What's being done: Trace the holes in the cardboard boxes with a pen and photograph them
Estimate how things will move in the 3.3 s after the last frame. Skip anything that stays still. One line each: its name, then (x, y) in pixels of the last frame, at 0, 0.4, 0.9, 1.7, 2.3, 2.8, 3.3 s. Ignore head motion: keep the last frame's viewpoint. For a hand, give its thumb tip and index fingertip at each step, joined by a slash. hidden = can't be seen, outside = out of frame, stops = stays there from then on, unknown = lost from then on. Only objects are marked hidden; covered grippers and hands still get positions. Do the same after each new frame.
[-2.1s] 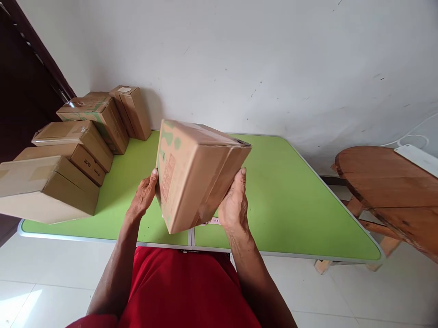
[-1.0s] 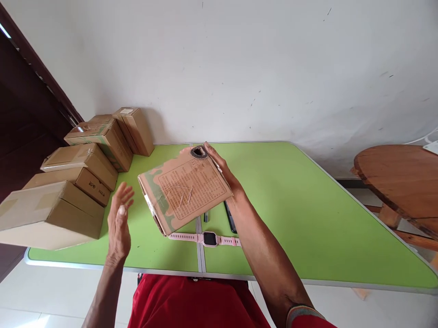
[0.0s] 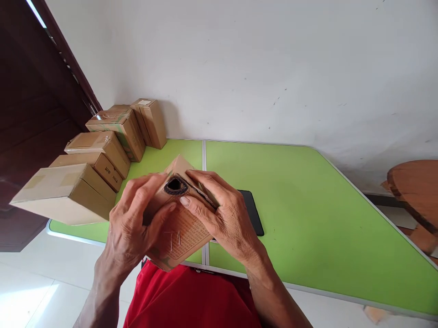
cardboard box with green print: (178, 217) (182, 212) (172, 205) (170, 191) (175, 204) stops
black and translucent pen: hidden hidden hidden (212, 194) (265, 195) (253, 199) (260, 198)
left hand: (165, 200)/(166, 177) (166, 199)/(184, 185) (173, 196)/(180, 150) (167, 174)/(167, 148) (181, 189)/(179, 156) stops
right hand: (181, 196)/(182, 176) (195, 192)/(188, 175) (187, 176)/(170, 174) (226, 191)/(218, 193) (195, 174)/(192, 170) (186, 178)/(181, 177) (188, 181)/(185, 184)

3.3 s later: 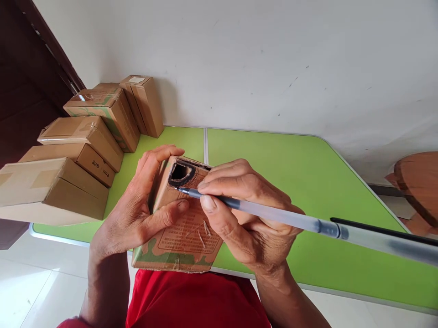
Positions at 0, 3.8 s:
black and translucent pen: (318, 226) (340, 269)
right hand: (202, 193)/(198, 200) (240, 242)/(221, 259)

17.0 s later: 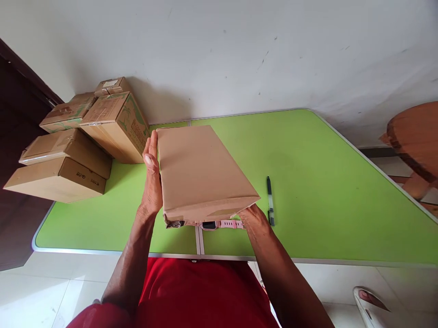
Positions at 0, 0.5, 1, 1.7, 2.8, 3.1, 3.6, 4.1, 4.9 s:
plain cardboard box: hidden (208, 190) (212, 167) (194, 180) (218, 215) (226, 215) (217, 205) (214, 207) (210, 209)
black and translucent pen: (270, 200) (270, 200) (270, 200) (270, 200) (270, 200) (262, 199) (254, 197) (410, 232) (356, 254)

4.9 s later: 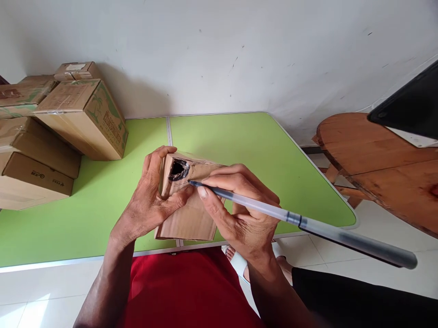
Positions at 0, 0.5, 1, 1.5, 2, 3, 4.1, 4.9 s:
plain cardboard box: (188, 200) (188, 201) (182, 197) (180, 197) (180, 198) (180, 199) (179, 198) (177, 197)
black and translucent pen: (298, 220) (310, 226) (213, 188) (218, 189) stops
black smartphone: (409, 105) (409, 105) (409, 105) (409, 105) (409, 105) hidden (387, 102) hidden
left hand: (188, 187)/(178, 154) (188, 184)/(173, 153) (182, 180)/(164, 154) (180, 181)/(162, 155) (180, 180)/(161, 155) (186, 179)/(164, 154) (179, 177)/(160, 154) (175, 176)/(156, 154)
right hand: (200, 184)/(198, 189) (214, 174)/(211, 164) (223, 180)/(209, 177) (253, 169)/(241, 169) (386, 158)/(331, 150) unknown

